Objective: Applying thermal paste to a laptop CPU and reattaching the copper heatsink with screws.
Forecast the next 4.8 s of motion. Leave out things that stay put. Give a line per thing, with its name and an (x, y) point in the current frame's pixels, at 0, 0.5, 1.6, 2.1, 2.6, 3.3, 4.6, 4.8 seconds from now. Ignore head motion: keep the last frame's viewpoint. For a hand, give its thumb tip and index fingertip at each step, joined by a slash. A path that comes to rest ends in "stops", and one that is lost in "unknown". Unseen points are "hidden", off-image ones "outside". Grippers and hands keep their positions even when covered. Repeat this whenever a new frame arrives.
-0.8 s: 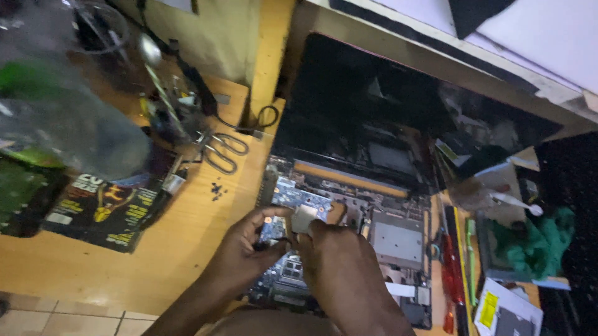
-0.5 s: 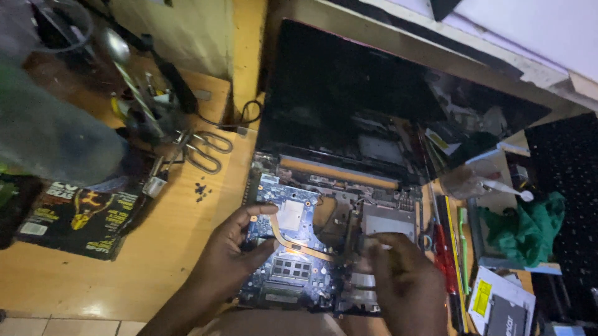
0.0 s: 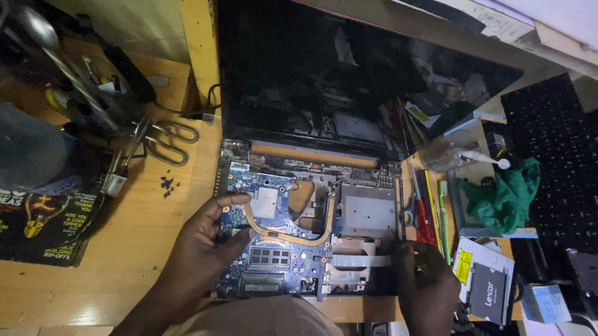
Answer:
blue laptop motherboard with copper heatsink: (277, 241) (270, 242) (256, 248) stops
small yellow-handled screwdriver: (416, 263) (400, 251) (309, 250) (308, 250) (309, 250) (318, 254) (302, 255) (303, 254)
left hand: (253, 234)/(254, 201) (254, 231)/(255, 219) (256, 236)/(262, 232) (257, 238)/(261, 233) (256, 240)/(260, 232) (247, 229)/(252, 205) stops
right hand: (408, 247)/(404, 249) (394, 243)/(389, 237) (294, 241)/(287, 246) (290, 241)/(280, 247) (292, 234)/(278, 239) (314, 265)/(310, 252) (300, 265)/(292, 249) (296, 262)/(302, 241)

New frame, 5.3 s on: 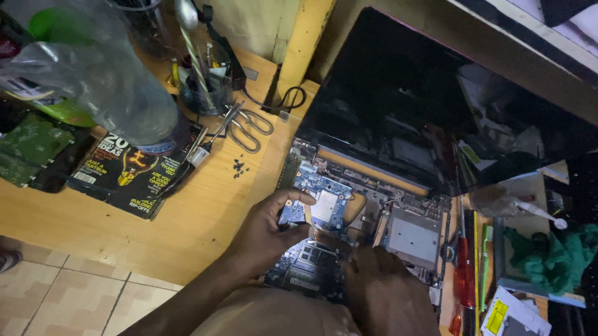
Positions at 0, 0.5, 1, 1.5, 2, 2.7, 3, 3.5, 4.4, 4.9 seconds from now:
blue laptop motherboard with copper heatsink: (318, 243) (319, 243) (319, 242) (320, 243) (321, 243) (319, 243) (319, 242) (331, 240) (334, 234) (339, 237)
small yellow-handled screwdriver: (349, 260) (354, 263) (356, 263) (356, 264) (354, 262) (343, 257) (348, 256) (451, 262) (449, 256) (449, 256)
left hand: (314, 227)/(314, 202) (312, 228)/(304, 204) (313, 227)/(305, 204) (312, 229)/(305, 206) (313, 228)/(305, 206) (314, 227)/(305, 207) (313, 228)/(305, 208) (315, 223)/(303, 203) (309, 211)/(294, 190) (310, 213)/(296, 192)
right hand: (347, 271)/(358, 263) (347, 274)/(354, 238) (345, 260)/(355, 240) (344, 262)/(353, 231) (349, 268)/(353, 238) (358, 287)/(351, 258) (355, 263)/(354, 259) (454, 266)/(448, 263) (472, 269)/(383, 242) (394, 249)/(364, 229)

